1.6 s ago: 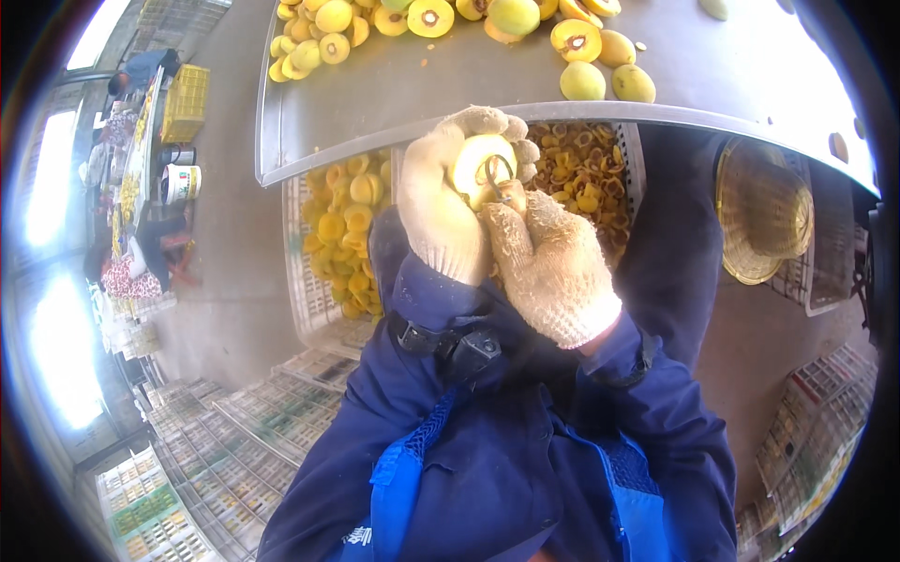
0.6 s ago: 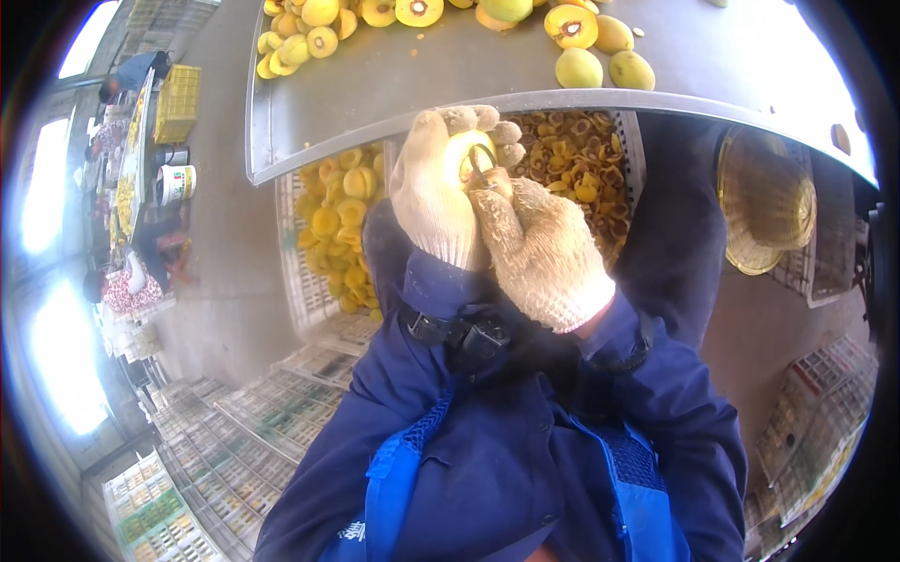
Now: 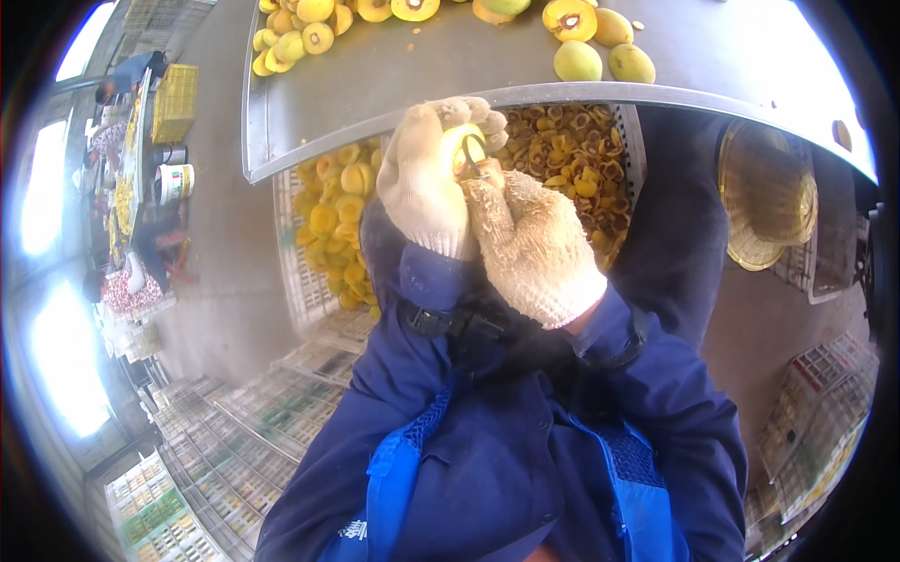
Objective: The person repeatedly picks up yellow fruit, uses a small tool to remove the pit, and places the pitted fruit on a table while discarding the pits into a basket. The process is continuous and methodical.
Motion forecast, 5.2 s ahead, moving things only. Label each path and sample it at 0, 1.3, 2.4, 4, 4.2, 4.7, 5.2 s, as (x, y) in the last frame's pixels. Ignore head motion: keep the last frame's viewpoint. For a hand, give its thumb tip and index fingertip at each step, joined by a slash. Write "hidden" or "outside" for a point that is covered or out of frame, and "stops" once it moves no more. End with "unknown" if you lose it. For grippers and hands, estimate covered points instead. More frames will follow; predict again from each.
metal loop pitting tool: (480, 164) hidden (586, 168) hidden hidden (448, 201) (456, 218)
yellow peach half: (570, 20) (570, 20) (529, 45) hidden hidden hidden hidden
yellow peach half: (415, 6) (415, 6) (415, 6) outside (424, 3) (390, 168) (431, 208)
peach pit with yellow flesh: hidden hidden hidden hidden hidden (402, 169) (438, 209)
left hand: (413, 111)/(459, 117) (522, 169)/(527, 195) (531, 37)/(546, 28) (412, 18)/(382, 7) (427, 8)/(399, 5) (346, 119)/(415, 99) (433, 172)/(463, 176)
right hand: (471, 198)/(476, 199) (510, 206)/(516, 257) (576, 198)/(577, 199) (535, 226)/(548, 223) (542, 207)/(555, 209) (444, 238)/(477, 231) (451, 254)/(476, 245)

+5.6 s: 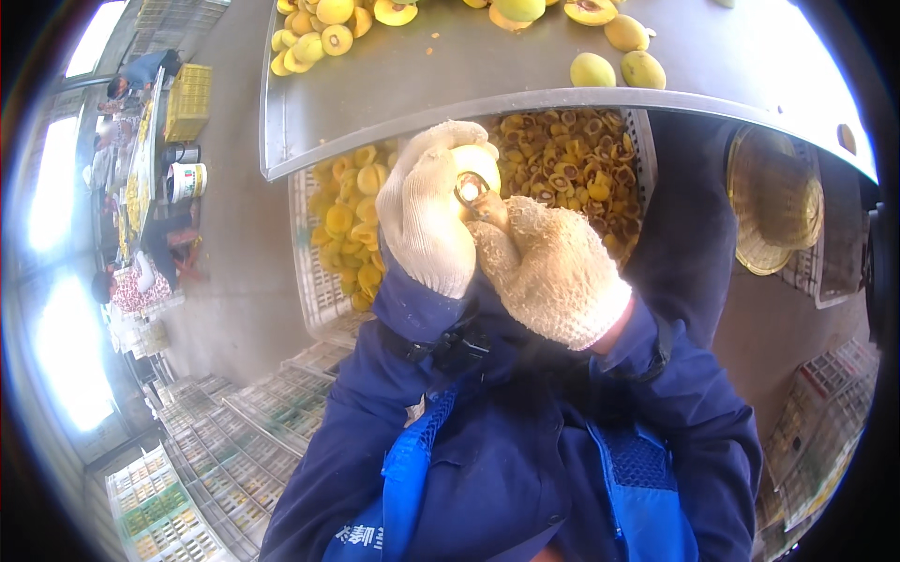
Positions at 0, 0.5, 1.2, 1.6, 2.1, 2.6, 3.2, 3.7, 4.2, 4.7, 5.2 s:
metal loop pitting tool: (481, 201) (487, 189) hidden hidden (496, 211) (480, 224) (501, 255) (547, 207) (506, 147) (468, 178) (472, 194)
yellow peach half: (472, 176) (480, 165) (484, 177) (488, 184) (465, 192) (482, 196) (454, 196) hidden hidden hidden hidden
yellow peach half: (336, 39) (336, 39) (336, 39) (336, 39) (336, 39) (336, 39) (336, 39) (336, 39) (358, 79) (461, 163) (463, 175)
peach pit with yellow flesh: (470, 187) (477, 176) hidden hidden (466, 194) (478, 206) (486, 247) (543, 196) (499, 132) hidden hidden
left hand: (459, 162)/(484, 148) (456, 140)/(488, 129) (493, 200)/(483, 123) (472, 147)/(503, 143) (411, 166)/(450, 145) (464, 180)/(481, 160) (454, 147)/(488, 172) (323, 39)/(303, 32) (361, 62)/(370, 61) (420, 126)/(461, 125) (438, 164)/(474, 162)
right hand: (472, 236)/(484, 234) (473, 224)/(480, 215) (482, 244)/(495, 231) (503, 225)/(513, 216) (492, 239)/(498, 246) (480, 240)/(483, 273) (503, 260)/(519, 317) (537, 209)/(548, 257) (504, 159)/(513, 211) (469, 202)/(486, 219) (462, 224)/(484, 229)

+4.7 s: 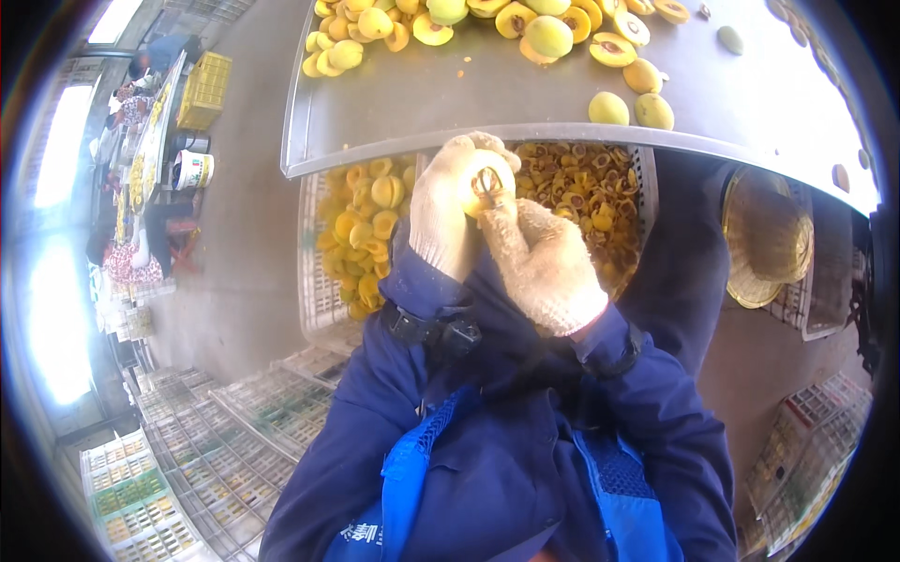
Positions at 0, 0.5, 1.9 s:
metal loop pitting tool: (492, 195) (493, 211) (525, 235)
yellow peach half: (487, 181) (490, 191) (532, 216)
left hand: (455, 142)/(491, 146) (469, 179)/(500, 181) (507, 172)/(544, 200)
right hand: (493, 217)/(503, 235) (483, 237)/(500, 245) (533, 241)/(539, 302)

